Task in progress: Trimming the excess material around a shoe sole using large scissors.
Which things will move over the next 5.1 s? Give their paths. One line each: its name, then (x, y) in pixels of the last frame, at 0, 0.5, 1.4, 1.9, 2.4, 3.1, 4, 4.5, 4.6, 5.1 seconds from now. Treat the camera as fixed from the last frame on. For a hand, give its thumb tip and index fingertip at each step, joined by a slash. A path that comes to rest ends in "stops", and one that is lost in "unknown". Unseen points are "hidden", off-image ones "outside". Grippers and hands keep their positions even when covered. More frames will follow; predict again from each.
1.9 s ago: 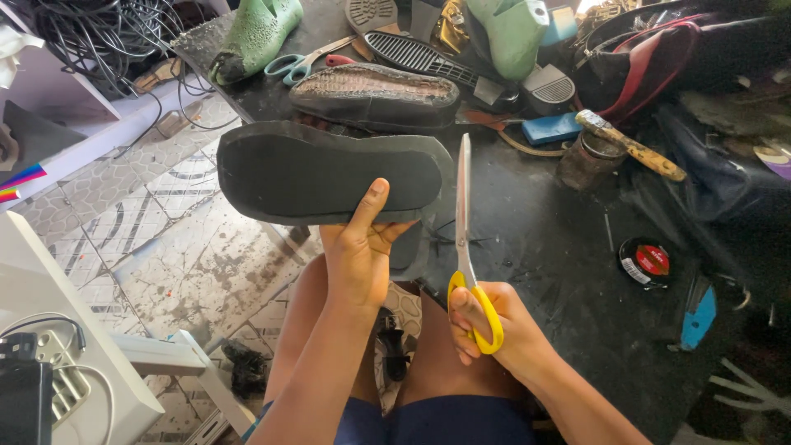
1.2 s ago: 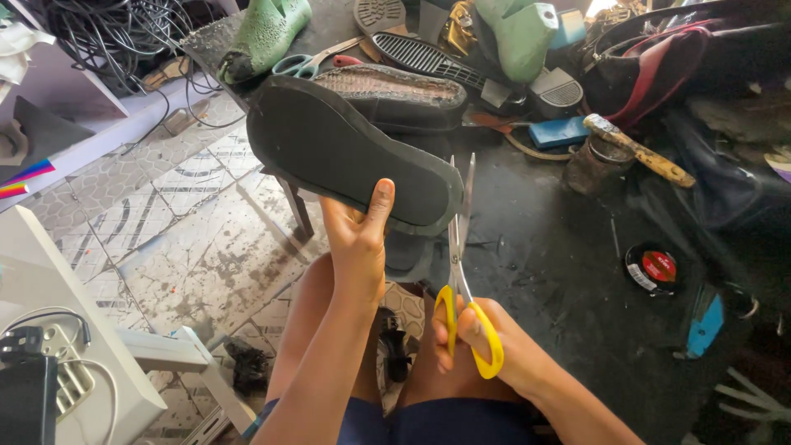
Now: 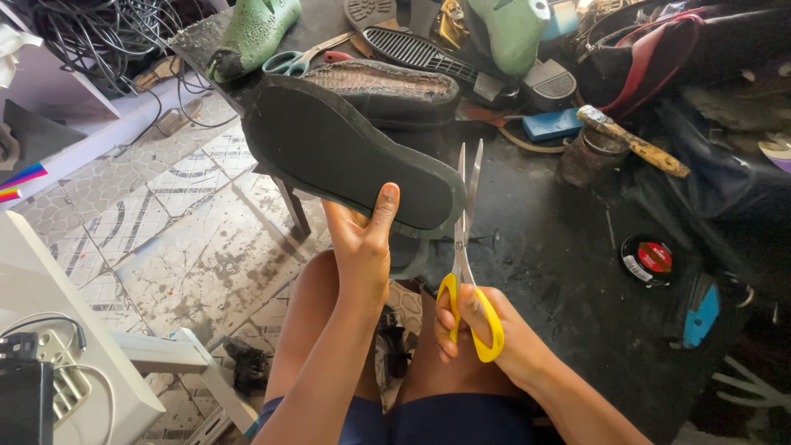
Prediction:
yellow-handled scissors: (462, 253) (462, 253) (447, 269) stops
black shoe sole: (352, 158) (351, 159) (372, 135) (375, 144) (378, 145) (373, 143) (372, 141) (373, 140) (373, 141) (393, 143)
left hand: (394, 189)/(348, 151) (391, 189)/(347, 152) (373, 169)/(376, 155) (372, 169)/(375, 170) (375, 171)/(377, 176) (370, 171)/(374, 164) (366, 170)/(372, 154) (368, 169)/(373, 151) (368, 168)/(373, 154) (376, 181)/(380, 154)
right hand: (468, 284)/(449, 328) (462, 287)/(457, 328) (454, 314)/(449, 341) (467, 322)/(445, 343) (453, 308)/(446, 337) (452, 311)/(459, 343) (450, 311)/(469, 346) (445, 309)/(471, 347) (449, 306)/(473, 345) (469, 321)/(440, 343)

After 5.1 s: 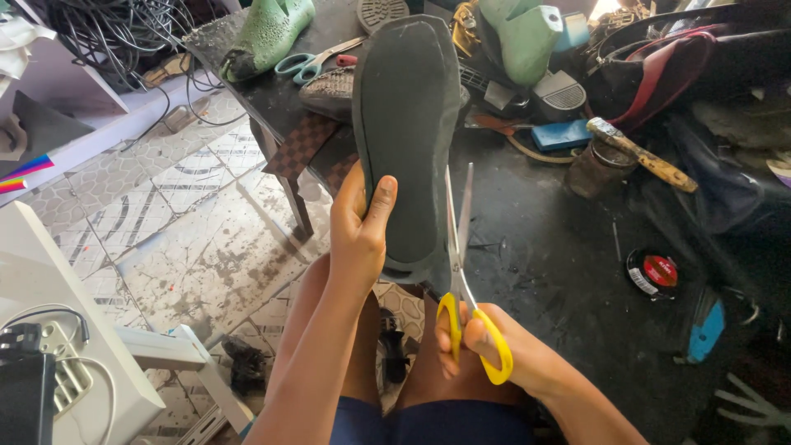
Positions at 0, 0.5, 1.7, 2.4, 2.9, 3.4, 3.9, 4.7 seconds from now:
yellow-handled scissors: (457, 272) (465, 267) (471, 264) (478, 263) (520, 242) (498, 250) (444, 292) (455, 277)
black shoe sole: (405, 142) (434, 168) (435, 170) (444, 182) (436, 202) (411, 213) (360, 173) (402, 209)
left hand: (387, 179)/(391, 152) (411, 196)/(417, 168) (415, 197)/(418, 174) (420, 205)/(428, 181) (426, 243)/(425, 198) (405, 210)/(400, 186) (356, 164)/(326, 123) (400, 194)/(376, 151)
right hand: (477, 323)/(445, 344) (478, 304)/(457, 347) (475, 298)/(467, 341) (499, 310)/(454, 336) (492, 271)/(475, 298) (482, 290)/(478, 305) (476, 355)/(448, 363) (475, 325)/(455, 360)

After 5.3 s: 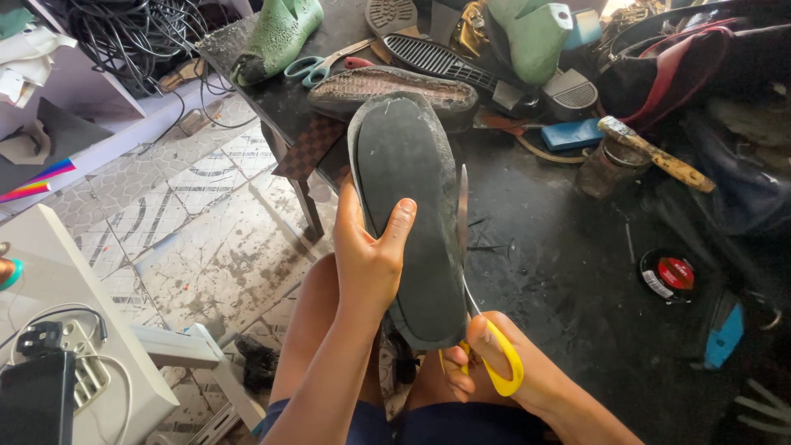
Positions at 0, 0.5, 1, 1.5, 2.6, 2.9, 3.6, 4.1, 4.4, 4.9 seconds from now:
right hand: (482, 318)/(468, 363) (496, 347)/(467, 371) (468, 333)/(477, 367) (472, 329)/(478, 363) (470, 320)/(481, 364) (465, 321)/(482, 366) (487, 316)/(482, 371) stops

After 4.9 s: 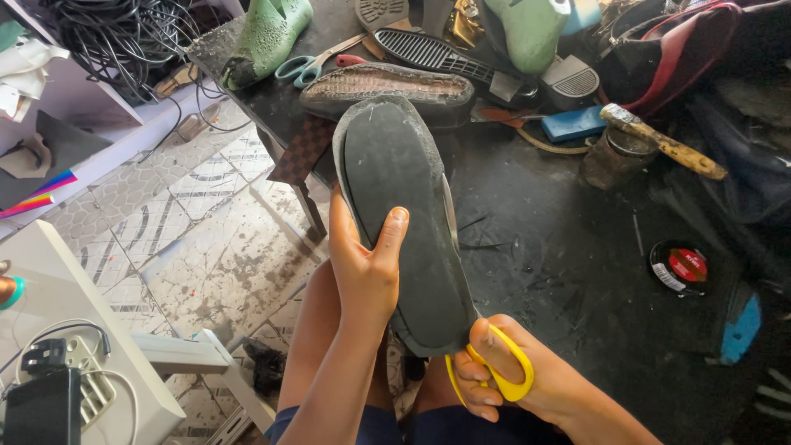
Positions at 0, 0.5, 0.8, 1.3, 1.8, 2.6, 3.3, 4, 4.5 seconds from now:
yellow-handled scissors: (471, 294) (471, 294) (467, 295) (479, 277) (495, 265) (494, 263) (491, 264) stops
black shoe sole: (403, 225) (403, 225) (404, 229) (431, 249) (446, 259) (445, 261) (437, 258) (430, 258) (426, 258)
left hand: (399, 209)/(372, 168) (399, 209)/(374, 167) (399, 210)/(378, 162) (427, 233)/(417, 188) (447, 245)/(436, 201) (446, 245)/(433, 204) (437, 246)/(427, 202) (430, 247)/(420, 197) (425, 245)/(416, 196)
right hand: (487, 318)/(486, 375) (480, 315)/(485, 376) (521, 334)/(452, 382) (510, 329)/(453, 366) (518, 311)/(480, 341) (509, 306)/(486, 334) (506, 304)/(485, 347) (494, 304)/(498, 351) (489, 308)/(498, 350)

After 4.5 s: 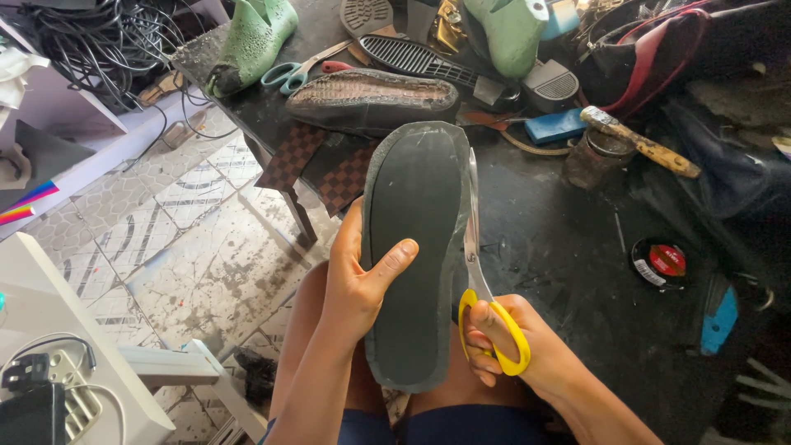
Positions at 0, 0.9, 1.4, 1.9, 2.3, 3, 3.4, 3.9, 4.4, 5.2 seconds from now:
yellow-handled scissors: (472, 260) (491, 257) (497, 251) (495, 251) (491, 254) (491, 256) (522, 235) (598, 211) (620, 207) (595, 202)
black shoe sole: (414, 256) (427, 271) (431, 274) (423, 274) (409, 273) (392, 267) (392, 258) (432, 228) (484, 237) (484, 237)
black shoe sole: hidden hidden hidden hidden hidden hidden hidden hidden (404, 222) (456, 134)
left hand: (412, 243)/(403, 196) (429, 263)/(423, 210) (435, 267)/(431, 217) (424, 265)/(421, 214) (413, 266)/(412, 212) (392, 260)/(397, 206) (389, 255)/(398, 205) (438, 211)/(433, 177) (382, 194)/(349, 172) (475, 194)/(443, 149)
right hand: (476, 304)/(487, 345) (513, 302)/(486, 341) (515, 282)/(496, 335) (502, 283)/(503, 334) (495, 290)/(508, 335) (494, 296)/(512, 339) (513, 275)/(511, 318) (545, 241)/(545, 248) (567, 227)/(561, 242) (542, 232)/(547, 243)

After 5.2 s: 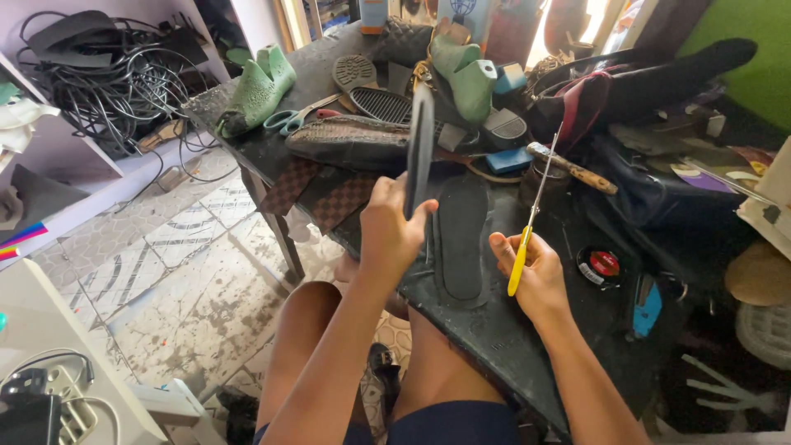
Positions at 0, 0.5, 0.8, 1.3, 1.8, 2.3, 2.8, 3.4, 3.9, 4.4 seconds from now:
yellow-handled scissors: (534, 213) (513, 225) (495, 227) (417, 281) (417, 271) (418, 274) stops
black shoe sole: (419, 155) (409, 193) (434, 165) (317, 159) (320, 163) (314, 162) (315, 162) (317, 164) (323, 154) (323, 155)
left hand: (437, 206)/(410, 170) (410, 200)/(412, 187) (430, 236)/(422, 215) (379, 215)/(357, 188) (380, 216)/(358, 194) (377, 215)/(354, 191) (380, 217)/(357, 194) (378, 218)/(355, 193) (372, 214)/(357, 194) (369, 213)/(354, 192)
right hand: (493, 238)/(500, 250) (462, 260)/(464, 255) (446, 262)/(457, 263) (429, 320)/(403, 336) (421, 298)/(414, 334) (421, 307)/(416, 333) (422, 302)/(418, 333) (420, 305)/(430, 341) (417, 313)/(435, 345) (415, 316)/(439, 346)

